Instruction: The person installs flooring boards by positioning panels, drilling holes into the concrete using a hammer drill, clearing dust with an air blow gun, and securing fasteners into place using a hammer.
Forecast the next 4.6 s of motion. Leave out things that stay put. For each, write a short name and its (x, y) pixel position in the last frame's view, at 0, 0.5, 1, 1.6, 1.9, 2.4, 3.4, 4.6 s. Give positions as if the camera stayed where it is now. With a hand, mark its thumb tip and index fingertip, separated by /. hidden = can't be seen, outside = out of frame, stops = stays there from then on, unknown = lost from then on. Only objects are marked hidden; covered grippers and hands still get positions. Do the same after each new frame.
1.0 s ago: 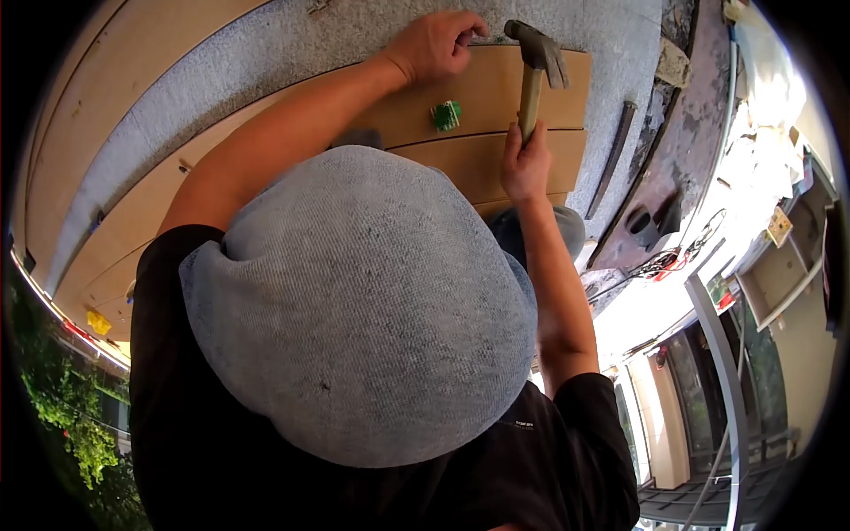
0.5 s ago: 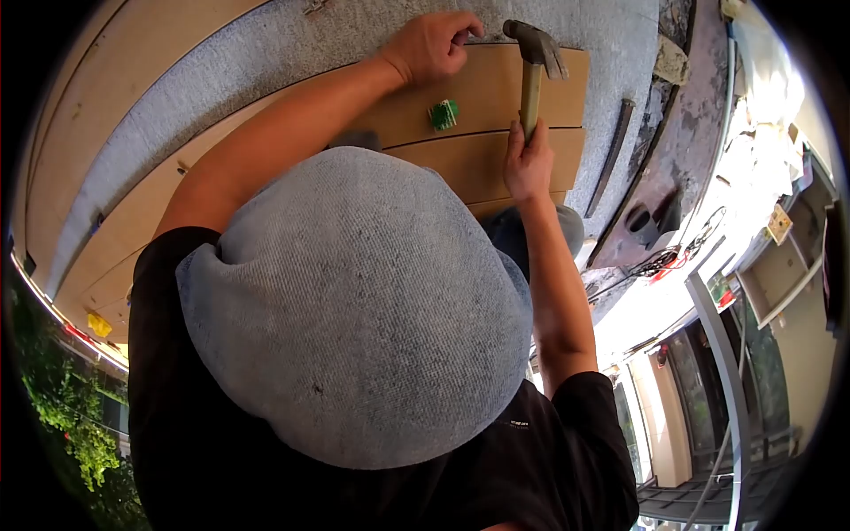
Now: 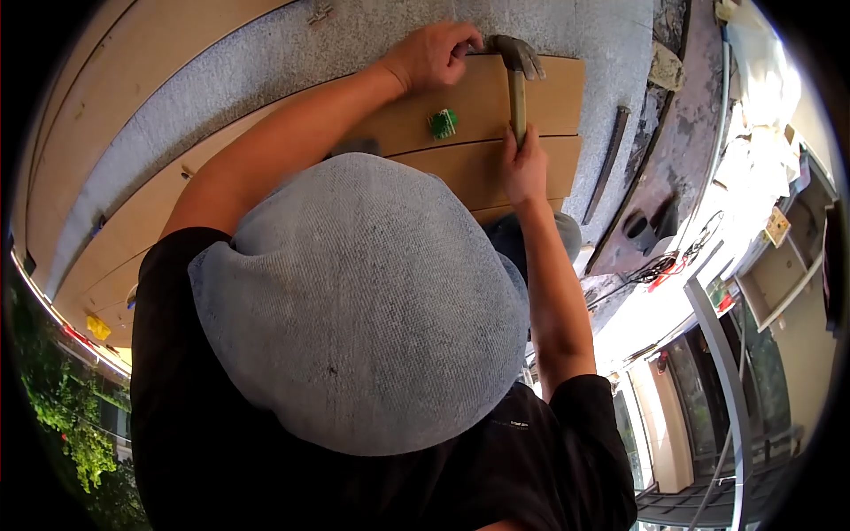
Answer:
claw hammer with wooden handle: (517, 88) (643, 171) (609, 213) (576, 249) (563, 263) (568, 263) (562, 264) (563, 270)
green tool bag: hidden hidden (217, 341) (217, 341) (225, 333) (262, 336) (261, 337) (266, 367)
left hand: (456, 54)/(474, 41) (458, 62)/(473, 54) (286, 210)/(292, 202) (219, 358)/(219, 355) (235, 343)/(231, 346) (283, 348)/(284, 334) (274, 331)/(254, 336) (230, 343)/(223, 332)
right hand: (508, 131)/(519, 126) (577, 196)/(569, 188) (575, 279)/(580, 275) (547, 291)/(554, 265) (536, 281)/(553, 270) (540, 277)/(554, 265) (535, 276)/(550, 266) (540, 284)/(544, 287)

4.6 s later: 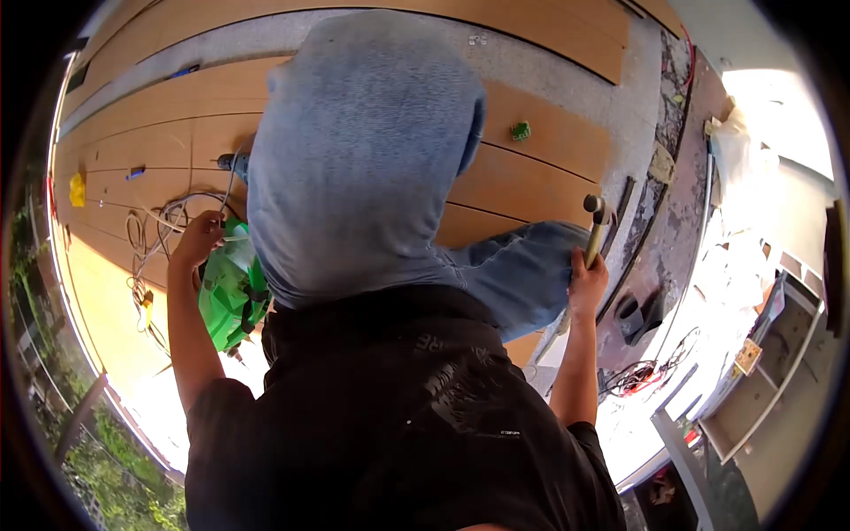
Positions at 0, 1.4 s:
left hand: (222, 232)/(223, 219) (565, 94)/(561, 92)
right hand: (577, 247)/(576, 261) (591, 229)/(590, 243)

